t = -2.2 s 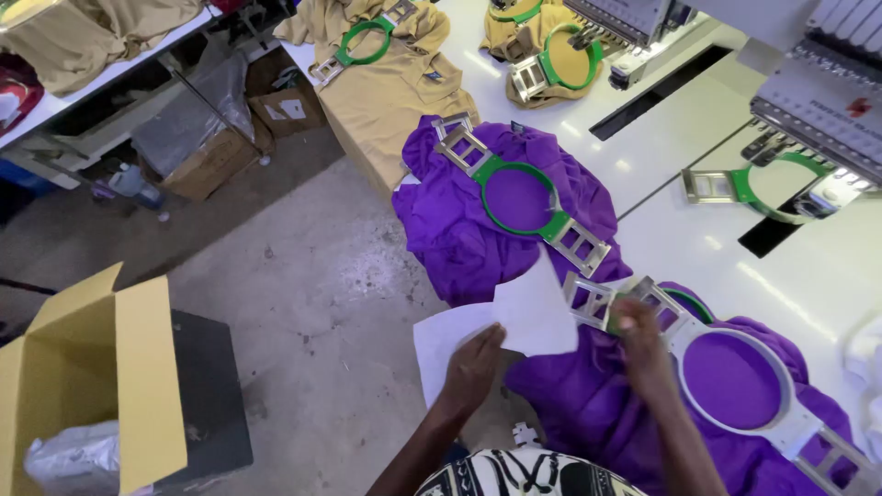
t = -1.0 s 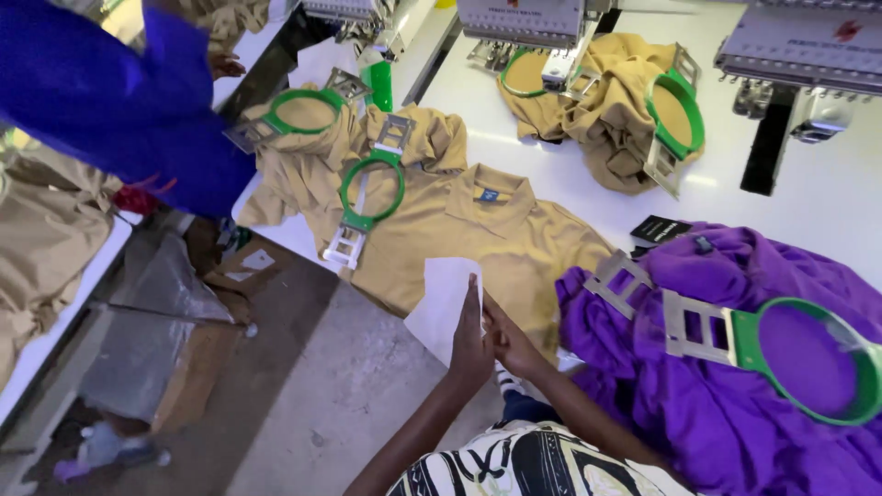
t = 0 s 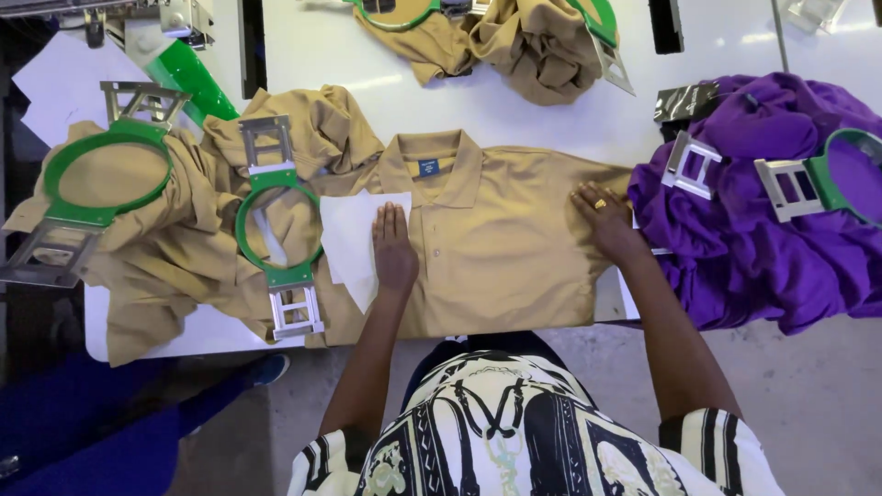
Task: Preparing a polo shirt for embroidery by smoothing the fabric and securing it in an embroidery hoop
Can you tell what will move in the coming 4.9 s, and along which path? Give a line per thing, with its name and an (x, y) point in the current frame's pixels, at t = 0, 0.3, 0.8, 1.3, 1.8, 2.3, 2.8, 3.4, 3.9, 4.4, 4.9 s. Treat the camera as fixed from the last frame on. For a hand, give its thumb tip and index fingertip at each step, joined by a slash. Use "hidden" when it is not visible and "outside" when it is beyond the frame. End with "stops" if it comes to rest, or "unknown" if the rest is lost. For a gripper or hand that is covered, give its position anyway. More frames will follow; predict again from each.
white backing sheets: (361, 244) (360, 239) (430, 177) (540, 111) (553, 107) stops
left hand: (402, 241)/(400, 207) (404, 243)/(400, 206) (480, 190)/(493, 158) (590, 159)/(613, 112) (465, 266)/(464, 242) (482, 311)/(455, 256) (485, 302)/(461, 248) (484, 294)/(462, 246) (512, 301)/(476, 247) (499, 308)/(467, 245) (494, 309)/(468, 245)
right hand: (594, 217)/(571, 196) (601, 196)/(577, 182) (559, 227)/(559, 201) (566, 214)/(564, 188) (546, 270)/(546, 237) (529, 311)/(548, 243) (543, 308)/(560, 240) outside/(874, 196) (522, 313)/(547, 237) (526, 304)/(551, 234) (526, 302)/(549, 238)

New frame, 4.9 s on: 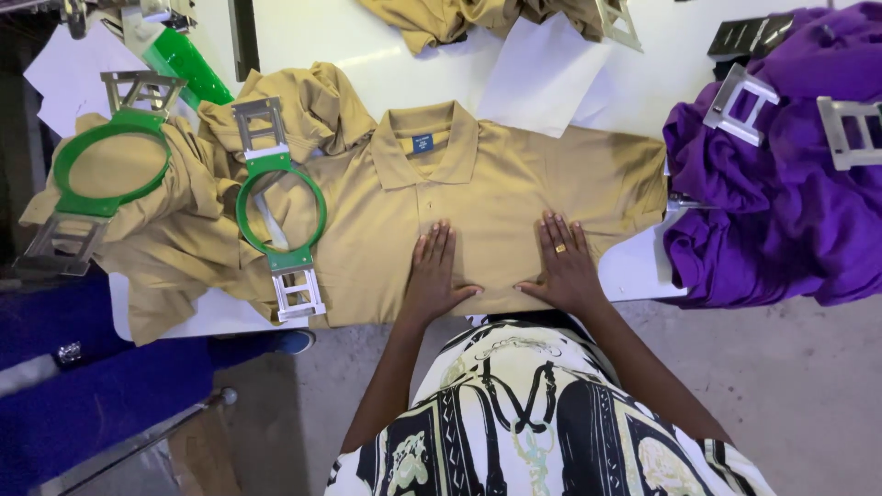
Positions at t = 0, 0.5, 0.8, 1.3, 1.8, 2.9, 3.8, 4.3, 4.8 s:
tan polo shirt: (462, 220) (462, 220) (462, 220) (462, 220) (462, 220) (453, 214) (437, 193) (442, 198) (456, 189)
left hand: (483, 296)/(454, 232) (403, 246)/(406, 219) (423, 245)/(433, 227) (450, 243)/(440, 213) (470, 230)/(460, 193) (456, 195)/(453, 190) (457, 221)/(451, 211) (460, 221)/(459, 213) (459, 227)/(457, 219)
right hand: (516, 289)/(539, 222) (533, 285)/(553, 217) (545, 247)/(551, 206) (539, 239)/(543, 200) (511, 246)/(515, 196) (457, 191)/(453, 178) (484, 206)/(479, 200) (471, 210)/(476, 213) (475, 183)/(466, 163)

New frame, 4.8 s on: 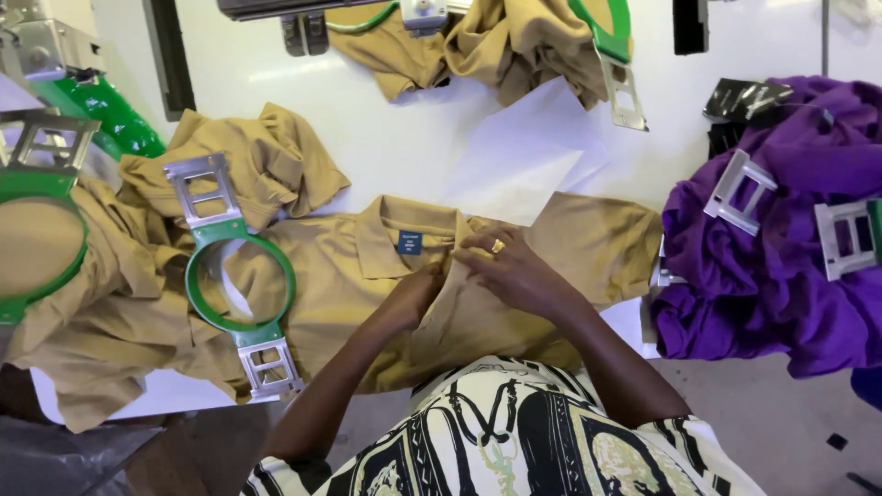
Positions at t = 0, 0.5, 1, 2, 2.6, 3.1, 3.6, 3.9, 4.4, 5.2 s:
left hand: (446, 314)/(443, 300) (435, 309)/(429, 292) (439, 296)/(440, 286) (441, 292)/(446, 282) (466, 292)/(464, 283) (468, 292)/(473, 281) (452, 260)/(450, 245) (406, 218)/(414, 204) (372, 231)/(368, 197) (475, 360)/(442, 309)
right hand: (467, 283)/(456, 256) (562, 293)/(554, 274) (541, 306)/(549, 269) (551, 298)/(555, 264) (538, 343)/(552, 271) (548, 353)/(562, 269) (542, 264)/(532, 237) (542, 240)/(538, 209) (544, 243)/(536, 215) (524, 357)/(549, 288)

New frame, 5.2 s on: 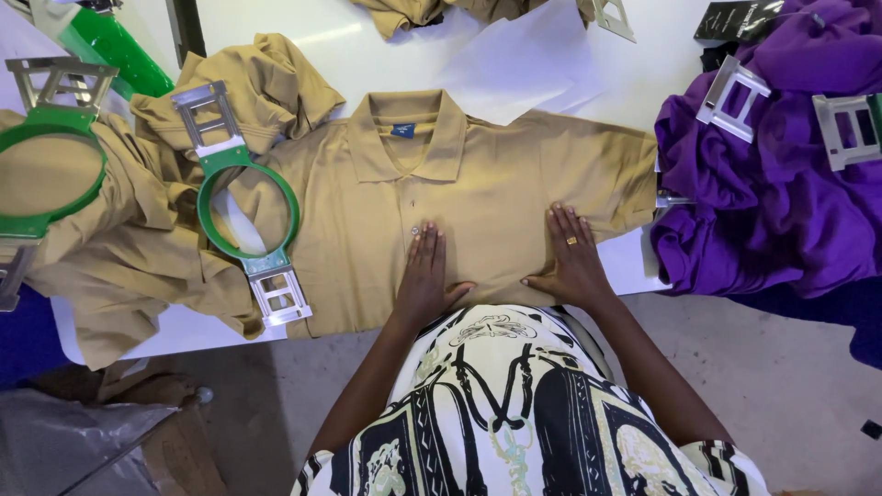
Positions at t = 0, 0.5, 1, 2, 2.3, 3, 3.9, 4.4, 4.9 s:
left hand: (477, 287)/(443, 234) (475, 286)/(445, 232) (480, 291)/(444, 230) (472, 281)/(433, 217) (472, 279)/(432, 216) (439, 273)/(396, 226) (477, 289)/(433, 235) (471, 284)/(431, 229) (401, 256)/(374, 229)
right hand: (526, 287)/(549, 213) (524, 283)/(544, 213) (520, 282)/(544, 213) (526, 281)/(537, 197) (521, 277)/(537, 195) (524, 288)/(548, 213) stops

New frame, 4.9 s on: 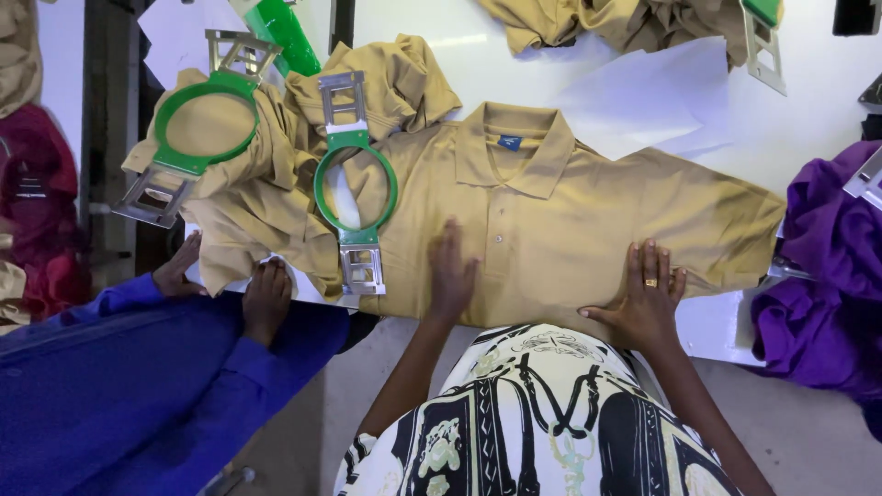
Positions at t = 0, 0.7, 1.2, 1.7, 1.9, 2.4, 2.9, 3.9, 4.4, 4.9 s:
green embroidery hoop with metal brackets: (356, 187) (503, 259) (573, 279) (569, 256) (565, 257) (569, 255) (570, 254) (566, 254) stops
left hand: (480, 256)/(460, 225) (467, 315)/(479, 308) (539, 319)/(541, 316) (537, 295)/(544, 293) (513, 263)/(522, 252) (458, 242)/(454, 221) (458, 236)/(457, 214) (555, 202)/(549, 184) (560, 206)/(548, 185) (433, 246)/(425, 235)
right hand: (583, 317)/(634, 245) (763, 275)/(696, 229) (705, 266)/(699, 276) (698, 238)/(699, 247) (694, 241)/(698, 245) (699, 263)/(715, 250) (691, 267)/(717, 253) (589, 196)/(598, 191) (588, 200)/(600, 191) (719, 278)/(728, 265)

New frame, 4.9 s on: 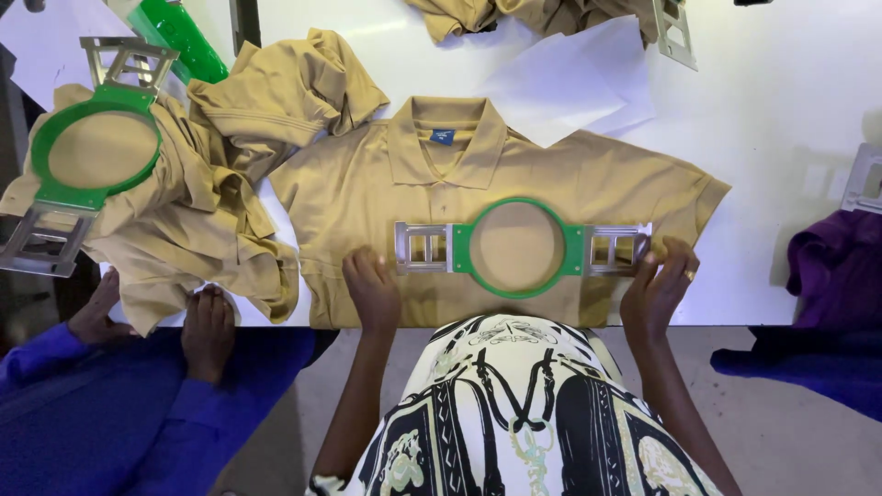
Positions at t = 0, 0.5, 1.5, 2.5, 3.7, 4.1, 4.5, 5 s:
left hand: (379, 257)/(369, 247) (374, 275)/(355, 257) (411, 331)/(400, 293) (399, 314)/(385, 280) (473, 222)/(480, 205) (498, 205)/(486, 189) (502, 212)/(485, 189) (501, 214)/(486, 188)
right hand: (657, 254)/(664, 241) (605, 297)/(653, 280) (597, 324)/(577, 317) (621, 307)/(619, 290) (556, 220)/(554, 211) (523, 200)/(531, 186) stops

